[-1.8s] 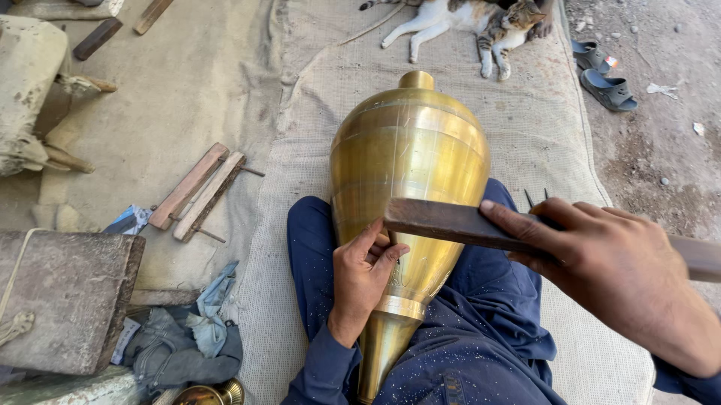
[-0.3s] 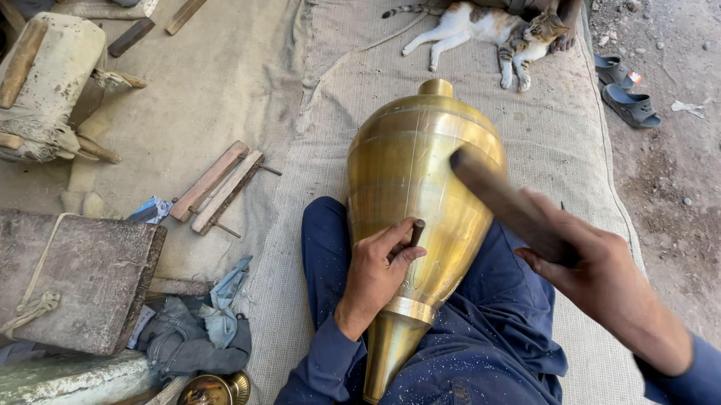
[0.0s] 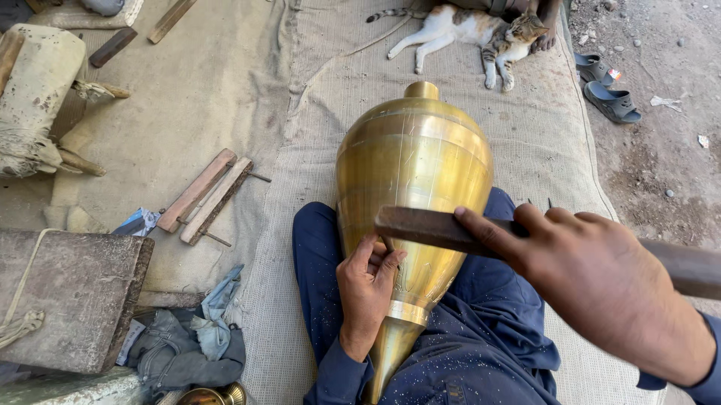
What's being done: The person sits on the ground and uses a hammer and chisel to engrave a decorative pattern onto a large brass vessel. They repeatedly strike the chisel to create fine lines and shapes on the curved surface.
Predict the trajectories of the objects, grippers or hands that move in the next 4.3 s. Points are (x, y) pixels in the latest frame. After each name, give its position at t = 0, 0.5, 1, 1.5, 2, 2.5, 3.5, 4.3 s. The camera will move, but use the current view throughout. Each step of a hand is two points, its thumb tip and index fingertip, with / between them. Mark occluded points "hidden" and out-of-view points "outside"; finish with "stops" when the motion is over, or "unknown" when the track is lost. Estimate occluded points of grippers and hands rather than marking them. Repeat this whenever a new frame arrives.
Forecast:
dark wooden striking stick: (546, 247) (537, 251) (551, 260) (551, 257) hidden hidden hidden (551, 322)
small metal chisel: (390, 246) (379, 252) (403, 249) (324, 258) (335, 266) (333, 265) (332, 272) (322, 278)
left hand: (403, 252)/(391, 231) (398, 256)/(384, 252) (414, 259)/(407, 228) (333, 256)/(317, 239) (346, 270)/(333, 259) (343, 269)/(328, 259) (342, 270)/(323, 258) (334, 276)/(321, 269)
right hand: (529, 245)/(460, 210) (520, 255)/(451, 221) (529, 286)/(493, 225) (523, 274)/(546, 252) (530, 266)/(536, 250) (508, 131)/(464, 133) (480, 193)/(488, 169) (527, 326)/(542, 307)

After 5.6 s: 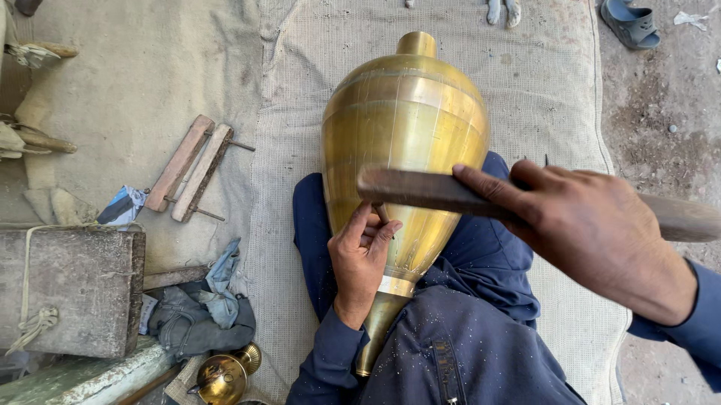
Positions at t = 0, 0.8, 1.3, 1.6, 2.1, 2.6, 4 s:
dark wooden striking stick: (535, 204) (536, 215) (521, 214) (520, 210) (525, 235) (517, 226) (510, 238)
small metal chisel: (383, 216) (396, 215) (401, 218) (401, 218) (405, 226) (400, 227) (397, 235)
left hand: (397, 225)/(373, 191) (408, 228)/(397, 188) (411, 233)/(403, 195) (412, 234)/(405, 195) (412, 241)/(413, 200) (409, 242)/(406, 205) (409, 249)/(401, 216)
right hand: (494, 226)/(464, 164) (505, 240)/(489, 176) (506, 242)/(493, 180) (511, 253)/(503, 183) (508, 261)/(506, 196) (498, 257)/(505, 189) (507, 270)/(495, 206)

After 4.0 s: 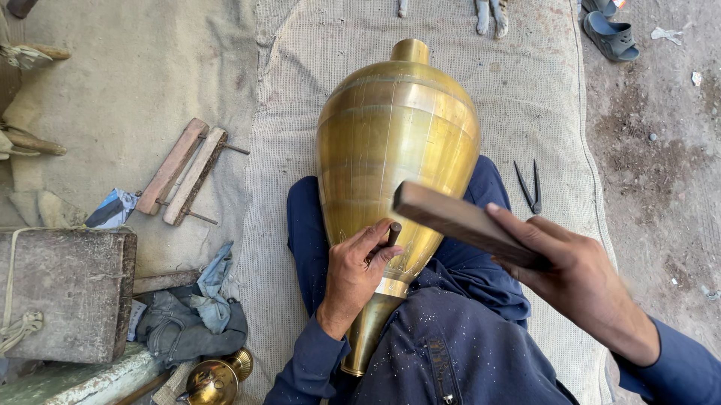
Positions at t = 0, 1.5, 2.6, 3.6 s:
dark wooden striking stick: (501, 239) (495, 246) (501, 252) (515, 227)
small metal chisel: (391, 237) (367, 215) (416, 217) (404, 215)
left hand: (402, 251)/(395, 218) (379, 225)/(369, 196) (414, 233)/(427, 200) (408, 231)/(408, 197)
right hand: (499, 270)/(486, 207) (487, 268)/(499, 213) (498, 276)/(521, 228) (501, 276)/(500, 211)

